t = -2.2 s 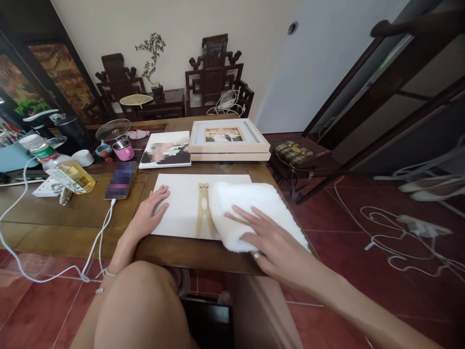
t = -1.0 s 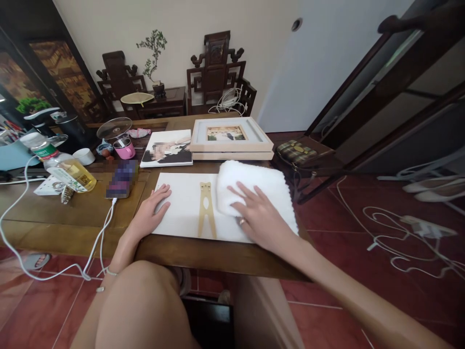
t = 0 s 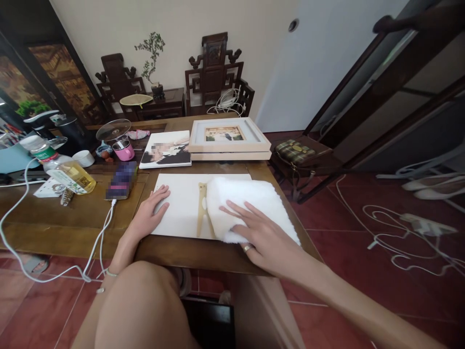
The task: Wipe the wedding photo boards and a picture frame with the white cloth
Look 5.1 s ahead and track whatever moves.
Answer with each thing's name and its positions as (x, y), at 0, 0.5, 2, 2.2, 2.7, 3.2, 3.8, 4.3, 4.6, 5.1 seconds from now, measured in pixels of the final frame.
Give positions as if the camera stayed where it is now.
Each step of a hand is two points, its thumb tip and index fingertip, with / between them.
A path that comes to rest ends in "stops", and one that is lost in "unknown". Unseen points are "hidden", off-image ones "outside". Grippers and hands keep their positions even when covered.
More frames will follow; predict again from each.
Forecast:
white cloth: (248, 207) (247, 211) (247, 211) (245, 203) (240, 195) (237, 193) (243, 219) (233, 206) (234, 206) (218, 217)
right hand: (250, 240)/(230, 238) (240, 243)/(221, 236) (246, 244)/(227, 241) (244, 234)/(225, 232) (234, 222)/(221, 220) (232, 218)/(219, 215) (254, 257)/(233, 259) (231, 240)/(211, 236) (246, 236)/(223, 236) (228, 257)/(203, 253)

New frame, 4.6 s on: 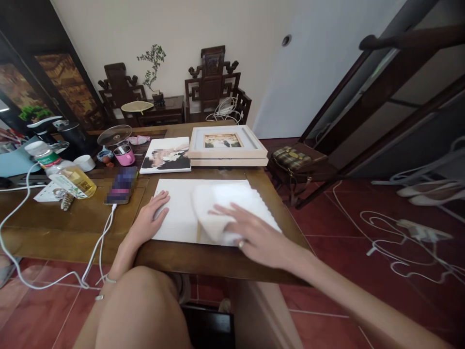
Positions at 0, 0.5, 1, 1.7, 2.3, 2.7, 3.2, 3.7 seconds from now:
white cloth: (232, 211) (218, 221) (259, 189) (231, 191) (221, 239) (216, 186) (204, 239) (201, 211)
right hand: (245, 240)/(222, 240) (227, 261)/(203, 258) (255, 211)/(240, 210) (224, 215)/(209, 209) (244, 285)/(221, 286) (206, 209)/(194, 202) (197, 282)/(183, 269) (183, 246)/(174, 234)

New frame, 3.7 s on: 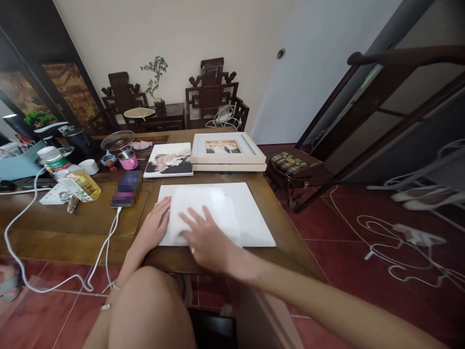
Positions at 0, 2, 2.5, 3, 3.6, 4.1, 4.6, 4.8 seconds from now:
white cloth: (206, 213) (320, 244) (301, 275) (258, 236) (250, 231) (246, 232) stops
dark wedding photo board with white back: (211, 214) (255, 202) (220, 249) (174, 252) (149, 228) (146, 224) (148, 214) (141, 203)
light wedding photo board: (169, 160) (169, 160) (169, 160) (169, 160) (169, 160) (163, 158) (156, 152) (155, 149)
left hand: (170, 212)/(177, 201) (98, 255)/(123, 190) unknown
right hand: (190, 246)/(181, 235) (292, 250)/(313, 280) (284, 223)/(255, 225) (267, 203)/(257, 203) (240, 247)/(252, 257) (168, 172)/(165, 165) (167, 163)/(164, 156) (167, 156)/(164, 148)

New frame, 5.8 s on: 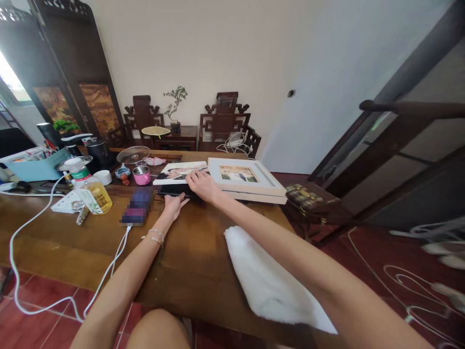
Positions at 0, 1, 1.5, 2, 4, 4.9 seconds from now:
white cloth: (270, 282) (270, 282) (270, 282) (270, 282) (310, 275) (292, 248)
dark wedding photo board with white back: (178, 192) (182, 189) (186, 191) stops
picture frame with warm-toned wedding photo: (242, 174) (242, 174) (242, 174) (245, 174) (204, 240) (237, 244)
left hand: (179, 187)/(178, 187) (184, 181)/(185, 182) (183, 184)/(186, 184) (185, 184)/(186, 186) (161, 238)/(169, 233) (200, 232)/(193, 224)

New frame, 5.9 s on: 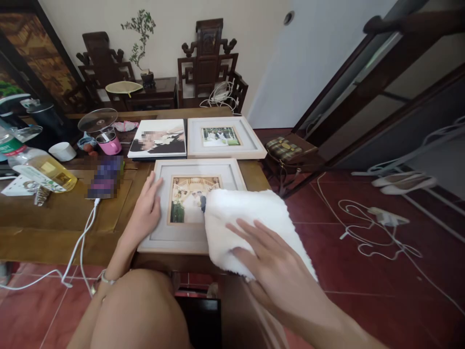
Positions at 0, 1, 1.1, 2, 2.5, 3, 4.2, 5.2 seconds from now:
white cloth: (253, 231) (246, 207) (245, 178) (238, 171) (251, 240) (234, 167) (243, 231) (231, 222)
left hand: (159, 196)/(165, 179) (160, 199)/(170, 187) (160, 199)/(170, 188) (159, 200)/(171, 189) (159, 199)/(170, 188) (157, 199)/(166, 188) stops
right hand: (253, 263)/(226, 249) (244, 235)/(221, 224) (238, 201)/(219, 191) (230, 195)/(214, 185) (245, 274)/(219, 264) (227, 192)/(211, 183) (233, 267)/(209, 258) (227, 261)/(201, 251)

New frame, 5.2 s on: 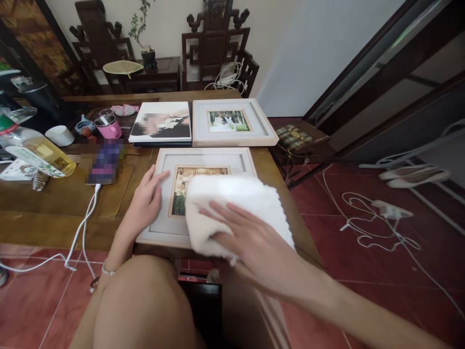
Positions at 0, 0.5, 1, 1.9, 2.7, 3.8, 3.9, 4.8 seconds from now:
white cloth: (236, 211) (240, 160) (246, 171) (247, 157) (247, 184) (244, 172) (243, 152) (239, 170)
left hand: (161, 187)/(170, 173) (162, 187)/(175, 174) (162, 190)/(179, 173) (171, 188)/(175, 171) (172, 187)/(176, 171) (163, 192)/(177, 173) stops
right hand: (236, 249)/(207, 239) (232, 187)/(215, 178) (241, 198)/(224, 190) (237, 188)/(220, 174) (240, 210)/(218, 200) (236, 195)/(216, 183) (233, 177)/(217, 165) (228, 196)/(209, 186)

